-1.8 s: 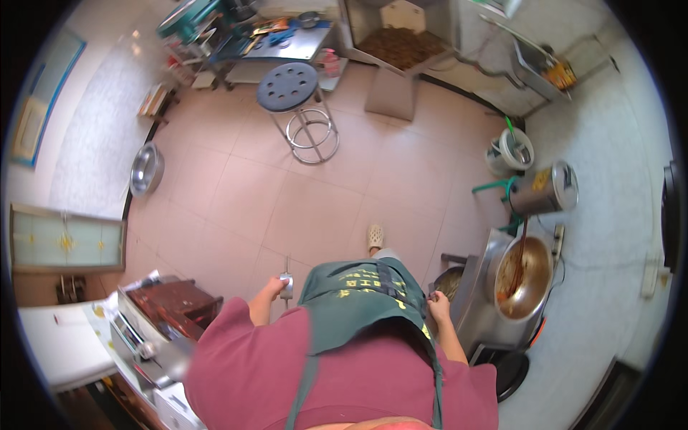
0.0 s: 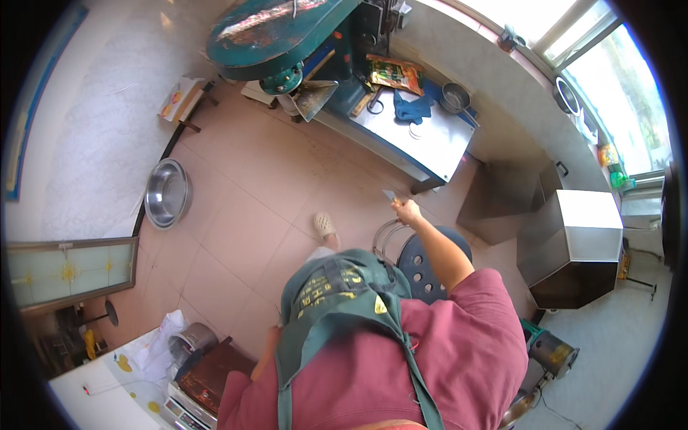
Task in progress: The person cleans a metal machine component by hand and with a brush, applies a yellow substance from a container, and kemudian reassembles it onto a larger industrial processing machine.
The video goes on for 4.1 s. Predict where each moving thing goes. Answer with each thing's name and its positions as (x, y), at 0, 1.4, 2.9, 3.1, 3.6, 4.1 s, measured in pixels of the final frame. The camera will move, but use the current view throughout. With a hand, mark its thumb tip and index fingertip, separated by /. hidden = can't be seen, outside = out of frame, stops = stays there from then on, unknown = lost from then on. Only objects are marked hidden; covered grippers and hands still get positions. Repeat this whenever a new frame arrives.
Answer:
metal collar with two rod handles: hidden (384, 141) (391, 123) (391, 119) (393, 113) (393, 99)
scraper with wooden handle: (392, 198) (403, 122) stops
blue cloth: (411, 107) (411, 107) (411, 107) (421, 97) (418, 100) (409, 80)
left hand: (282, 324)/(283, 327) (385, 153)/(386, 151) (377, 112)/(385, 121) (380, 109)/(385, 118) (386, 104)/(387, 111) (392, 90)/(388, 95)
right hand: (389, 203)/(395, 210) (397, 141)/(401, 155) (410, 130)/(410, 130) (409, 134)/(408, 130) (410, 129)/(410, 125) (407, 111)/(397, 103)

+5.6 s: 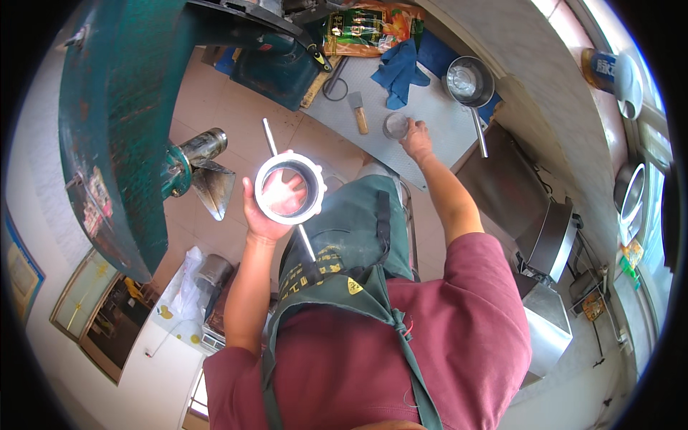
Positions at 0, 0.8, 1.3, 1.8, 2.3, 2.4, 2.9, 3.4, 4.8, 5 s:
metal collar with two rod handles: (288, 189) (301, 185) (307, 180) (301, 190) (296, 186) (296, 185) (284, 214) (254, 225) (290, 201) (295, 215)
plain metal disc: (397, 126) (428, 140) (419, 128) (433, 143) stops
slotted metal disc: hidden (404, 128) (404, 128) (399, 130) (390, 153) (379, 160) (310, 214) (256, 220) (291, 198) (297, 209)
thin dark ring: (335, 89) (335, 89) (335, 89) (335, 89) (335, 89) (335, 89) (335, 89) (335, 89) (375, 146) (365, 175)
left hand: (239, 178)/(291, 151) (265, 170)/(296, 164) (268, 163)/(302, 157) (267, 173)/(295, 168) (258, 176)/(293, 152) (258, 174)/(295, 145) (243, 188)/(289, 186) (216, 207)/(260, 194) (249, 184)/(302, 170) (248, 192)/(311, 181)
right hand: (401, 142)/(407, 118) (425, 142)/(434, 142) (415, 140)/(420, 119) (400, 138)/(408, 120) (401, 155)/(398, 157) (391, 164)/(384, 164) (323, 239)/(333, 235) (345, 191)/(355, 189) (404, 134)/(395, 153) (405, 163)/(389, 186)

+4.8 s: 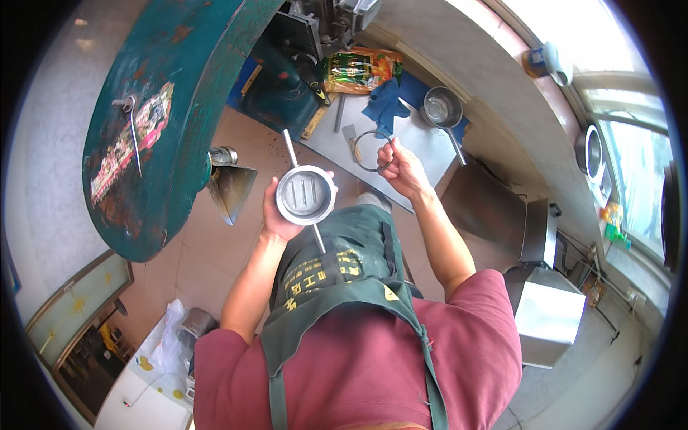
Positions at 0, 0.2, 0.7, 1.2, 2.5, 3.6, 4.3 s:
metal collar with two rod handles: (305, 195) (314, 200) (295, 209) (292, 221) (284, 228) (369, 152) (361, 151)
slotted metal disc: (305, 195) (314, 198) (295, 205) (289, 219) (282, 227) (366, 152) (356, 152)
thin dark ring: (373, 150) (372, 162) (347, 163) (317, 161) (288, 219) hidden hidden
pale blue-grey lid: (558, 63) (558, 63) (558, 63) (558, 63) (558, 63) (562, 61) (553, 96)
left hand: (269, 176)/(316, 167) (274, 175)/(329, 167) (252, 188)/(311, 172) (247, 205)/(297, 186) (243, 210)/(294, 193) (335, 127)/(385, 121) (329, 129)/(376, 121)
right hand: (395, 138)/(390, 154) (403, 148)/(393, 168) (358, 153)/(354, 172) (325, 156)/(323, 173) (317, 269)/(304, 263) (558, 78)/(554, 79) (552, 93)/(554, 97)

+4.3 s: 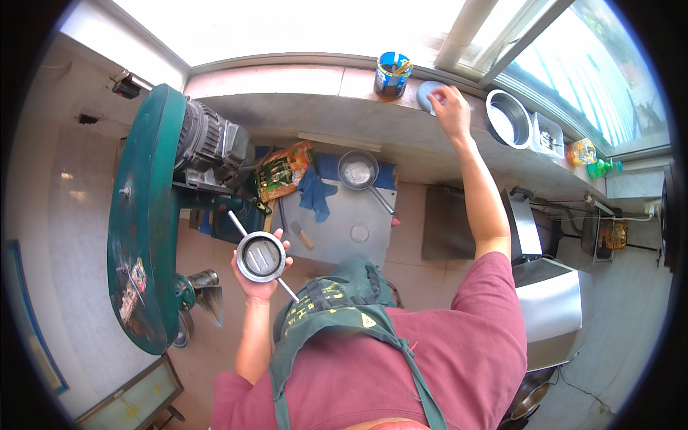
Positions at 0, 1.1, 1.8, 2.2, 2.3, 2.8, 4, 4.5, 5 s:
metal collar with two rod handles: (260, 257) (254, 294) (264, 301) (273, 299) (282, 298) (319, 282) (271, 272) (272, 267) (273, 256)
slotted metal disc: (260, 258) (254, 295) (263, 300) (273, 299) (281, 297) (317, 282) (271, 273) (271, 267) (271, 266)
blue cut-off bottle container: (391, 76) (308, 231) (288, 240) stops
yellow brush: (399, 68) (314, 223) (292, 239) (290, 239) (290, 239) (290, 239) (285, 241) (294, 244) (296, 241)
left hand: (232, 251)/(262, 231) (232, 284)/(258, 275) (246, 291)/(270, 285) (257, 289)/(281, 284) (267, 287)/(291, 284) (305, 268)/(326, 272) (254, 268)/(268, 262) (255, 262)/(269, 256) (264, 254)/(268, 243)
right hand: (427, 95)/(434, 95) (320, 231)/(321, 227) (294, 249)/(295, 248) (300, 262)/(303, 259) (310, 282)/(311, 281) (310, 302)/(313, 304) (292, 241)/(292, 236) (300, 241)/(300, 240) (300, 238)/(301, 238)

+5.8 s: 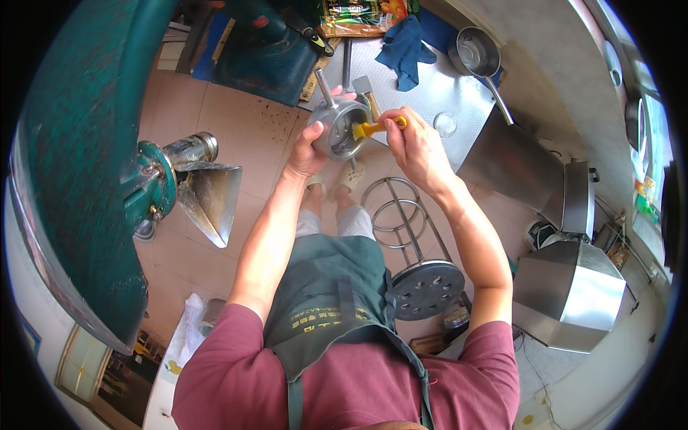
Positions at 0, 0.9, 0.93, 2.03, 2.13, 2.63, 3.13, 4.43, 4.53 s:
metal collar with two rod handles: (341, 130) (358, 196) (357, 197) (332, 203) (332, 201) (324, 197) (323, 217) (336, 218) (336, 214)
slotted metal disc: (343, 134) (363, 197) (363, 199) hidden hidden hidden (319, 212) (334, 213) (334, 207)
yellow brush: (378, 127) (346, 211) (342, 213) (337, 211) (341, 217) (345, 227) (335, 245) (358, 254) (334, 275)
left hand: (319, 121)/(341, 89) (330, 166)/(379, 174) (328, 168)/(379, 177) (298, 175)/(342, 182) (296, 176)/(337, 180) (294, 185)/(318, 160) (278, 183)/(346, 178) (293, 189)/(349, 187) (292, 188)/(348, 186)
right hand: (380, 132)/(377, 127) (367, 206)/(354, 197) (366, 215)/(353, 207) (355, 232)/(347, 219) (356, 226)/(348, 215) (357, 234)/(358, 220) (349, 257)/(338, 251) (371, 274)/(366, 268) (350, 293)/(341, 288)

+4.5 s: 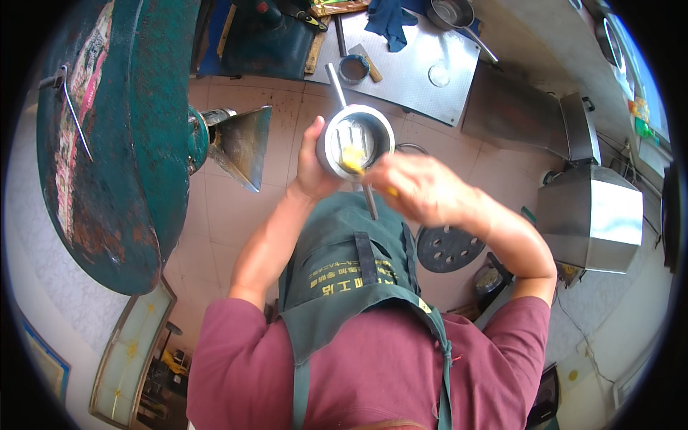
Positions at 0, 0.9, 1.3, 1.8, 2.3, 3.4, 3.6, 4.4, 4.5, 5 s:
metal collar with two rod handles: (356, 143) (364, 146) (341, 145) (350, 148) (400, 113) (401, 79) stops
plain metal disc: (439, 75) (439, 75) (439, 75) (439, 75) (439, 75) (438, 78) (446, 85) (380, 140) (373, 137) (329, 122)
slotted metal disc: (353, 143) (360, 147) (339, 146) (345, 151) (395, 114) (401, 79) stops
yellow brush: (365, 172) (401, 143) (410, 92) (360, 70) stops
left hand: (313, 116)/(362, 112) (326, 116)/(371, 111) (309, 124)/(346, 118) (324, 129)/(353, 127) (377, 95)/(397, 102) (354, 139)/(359, 142) (363, 138)/(367, 140) (376, 166)/(380, 123) (365, 161)/(371, 123) (327, 143)/(329, 117)
right hand: (383, 195)/(374, 181) (402, 153)/(403, 140) (433, 94)/(422, 88) (382, 96)/(388, 94) (390, 136)/(388, 144) (431, 81)/(439, 80) (445, 88)/(447, 90) (383, 142)/(372, 159) (388, 132)/(376, 151) (358, 82)/(365, 76)

